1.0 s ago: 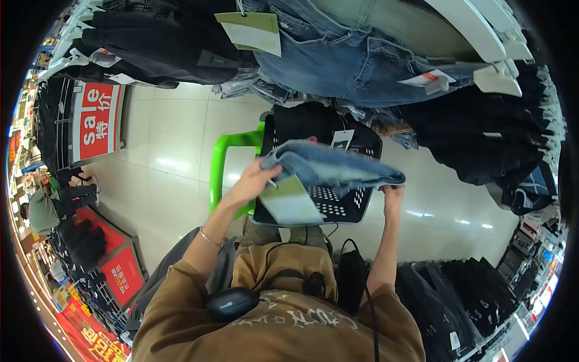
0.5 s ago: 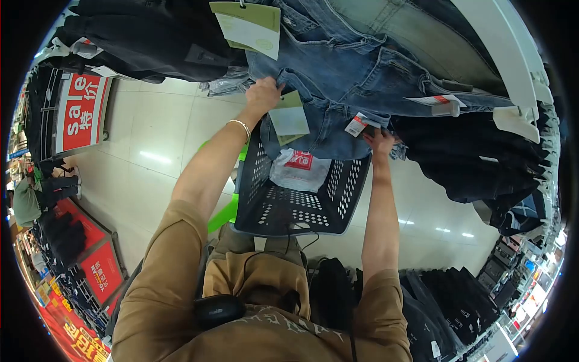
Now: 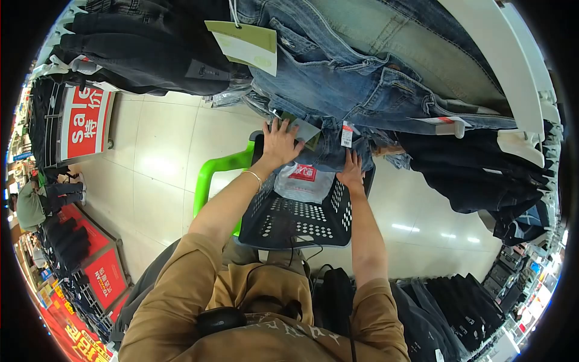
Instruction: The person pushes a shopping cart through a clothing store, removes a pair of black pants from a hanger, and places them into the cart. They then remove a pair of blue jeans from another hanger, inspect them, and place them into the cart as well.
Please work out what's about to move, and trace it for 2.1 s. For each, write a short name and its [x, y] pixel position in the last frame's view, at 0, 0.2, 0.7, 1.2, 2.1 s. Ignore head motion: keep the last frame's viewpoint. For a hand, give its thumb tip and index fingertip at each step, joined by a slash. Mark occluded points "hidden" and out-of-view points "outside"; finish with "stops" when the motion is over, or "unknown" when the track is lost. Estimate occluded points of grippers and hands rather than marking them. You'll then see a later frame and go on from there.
blue jeans: [326, 149] [325, 152] [313, 149] [335, 148] [335, 148]
black shopping cart with green handle: [297, 197] [297, 197] [297, 197] [298, 208] [359, 219]
left hand: [300, 141]/[295, 122] [304, 144]/[296, 131] [284, 173]/[270, 135] [213, 204]/[201, 174] [312, 231]/[326, 214]
right hand: [337, 169]/[350, 145] [338, 174]/[347, 150] [338, 189]/[357, 170] [308, 262]/[313, 254] [370, 284]/[369, 280]

